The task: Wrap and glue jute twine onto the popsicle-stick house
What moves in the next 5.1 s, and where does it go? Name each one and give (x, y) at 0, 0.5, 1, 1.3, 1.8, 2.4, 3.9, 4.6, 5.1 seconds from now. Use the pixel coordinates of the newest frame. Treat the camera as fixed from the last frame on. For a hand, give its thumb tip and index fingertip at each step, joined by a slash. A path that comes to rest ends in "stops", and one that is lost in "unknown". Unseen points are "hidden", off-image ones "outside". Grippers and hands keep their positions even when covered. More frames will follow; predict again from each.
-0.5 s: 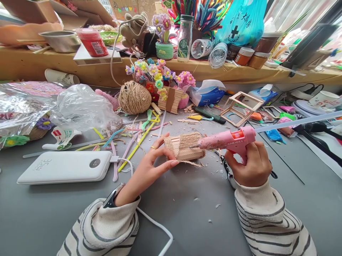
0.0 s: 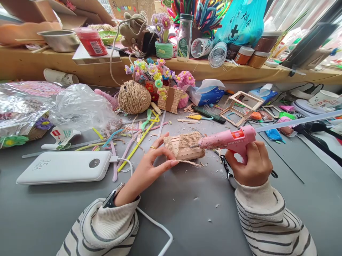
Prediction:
pink hot glue gun: (235, 141) (236, 141) (237, 141) (240, 142) (242, 141) (245, 143) (243, 144) (232, 138) (229, 137)
right hand: (233, 147)/(235, 138) (233, 146)/(235, 139) (235, 147)/(237, 143) (238, 148)/(238, 145) (240, 148)/(239, 143) (243, 149)/(243, 144) (240, 148)/(254, 133) (236, 140)/(237, 135) (229, 140)/(233, 134)

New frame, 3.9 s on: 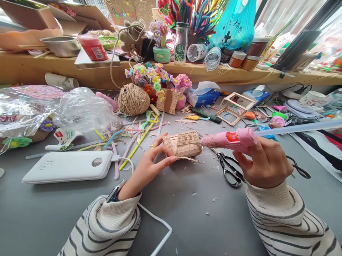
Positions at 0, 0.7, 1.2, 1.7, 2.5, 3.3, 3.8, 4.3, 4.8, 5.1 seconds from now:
pink hot glue gun: (235, 140) (225, 135) (223, 134) (223, 134) (224, 134) (250, 122) (237, 135) stops
short piece of jute twine: (185, 159) (186, 158) (186, 158) (187, 158) (187, 158) (187, 158) (186, 158) (184, 156) (178, 148) (185, 147)
left hand: (177, 158)/(172, 161) (177, 158)/(172, 160) (177, 158)/(172, 160) (176, 158)/(172, 160) (177, 158)/(172, 161) (176, 158)/(172, 160) (177, 158)/(172, 160) (175, 157)/(171, 160) (163, 150)/(164, 151) (171, 148)/(173, 148)
right hand: (234, 145)/(245, 130) (229, 137)/(230, 132) (223, 137)/(227, 132) (224, 138)/(226, 132) (225, 141)/(225, 131) (242, 129)/(252, 126) (232, 131)/(240, 130) (199, 135)/(192, 144) (198, 139)/(192, 145) (199, 139)/(192, 146)

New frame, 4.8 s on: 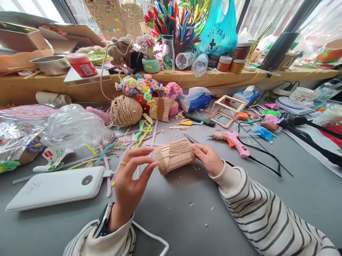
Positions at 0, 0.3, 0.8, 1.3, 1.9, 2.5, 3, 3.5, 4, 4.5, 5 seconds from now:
short piece of jute twine: (170, 158) (178, 157) (179, 161) (177, 162) (177, 159) (176, 161) (180, 164) (180, 158) (178, 151) (177, 150) (176, 152)
left hand: (155, 162)/(155, 163) (163, 159)/(165, 158) (165, 162)/(165, 163) (165, 164)/(166, 164) (162, 163)/(164, 163) (162, 162)/(160, 164) (167, 164)/(166, 167) (165, 162)/(168, 160) (160, 158)/(165, 155) (158, 156)/(162, 154) (159, 159)/(161, 159)
right hand: (190, 147)/(186, 152) (191, 146)/(186, 153) (201, 140)/(195, 144) (186, 166)/(185, 164) (239, 125)/(231, 131) (209, 142)/(210, 141) (185, 172)/(186, 163) (191, 154)/(195, 157) (192, 147)/(194, 150) (191, 148)/(193, 151) (190, 148)/(192, 151)

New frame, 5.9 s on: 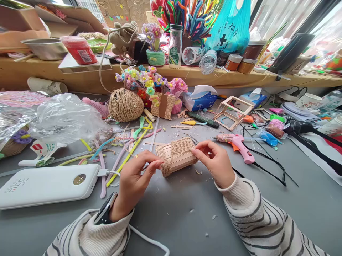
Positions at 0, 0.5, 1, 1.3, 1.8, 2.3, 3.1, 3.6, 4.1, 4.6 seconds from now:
left hand: (159, 162)/(162, 165) (158, 160)/(161, 165) (160, 162)/(162, 166) (160, 161)/(161, 166) (160, 161)/(161, 167) (159, 160)/(160, 160) (162, 163)/(169, 159) (158, 162)/(174, 160) stops
right hand: (192, 149)/(194, 151) (193, 148)/(198, 144) (194, 150)/(193, 151) (193, 150)/(192, 153) stops

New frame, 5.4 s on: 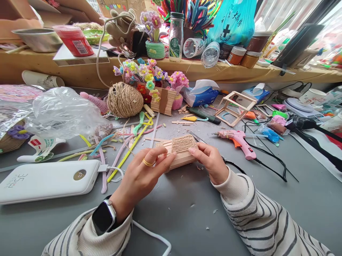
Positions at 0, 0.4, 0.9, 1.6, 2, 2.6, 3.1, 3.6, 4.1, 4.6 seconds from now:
left hand: (161, 158)/(175, 156) (160, 159)/(175, 156) (160, 159)/(175, 156) (158, 158)/(171, 156) (164, 162)/(176, 157) (178, 169)/(186, 158) (171, 167)/(182, 158) (166, 167)/(183, 163) (164, 161)/(157, 138) (172, 164)/(152, 129)
right hand: (189, 149)/(185, 150) (188, 149)/(184, 149) (189, 149)/(184, 149) (189, 145)/(193, 155) (189, 146)/(193, 156) (189, 147)/(195, 158) (190, 147)/(192, 157) (190, 147)/(194, 157) (190, 153)/(193, 162) (191, 156)/(191, 163)

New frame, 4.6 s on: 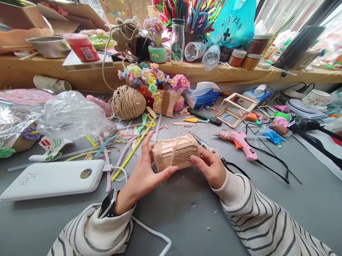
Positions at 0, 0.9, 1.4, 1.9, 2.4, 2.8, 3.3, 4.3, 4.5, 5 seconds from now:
left hand: (174, 165)/(155, 130) (170, 161)/(150, 131) (171, 157)/(151, 134) (174, 160)/(154, 135) (173, 157)/(154, 136) (173, 156)/(155, 136) (174, 159)/(155, 137) (174, 164)/(155, 133) (175, 164)/(156, 133) (176, 168)/(154, 132)
right hand: (192, 156)/(193, 164) (189, 160)/(191, 166) (184, 163)/(181, 158) (181, 162)/(179, 158) (184, 157)/(179, 157) (185, 157)/(179, 157) (184, 157)/(180, 161) (187, 163)/(182, 156) (186, 163)/(181, 157) (186, 164)/(182, 164)

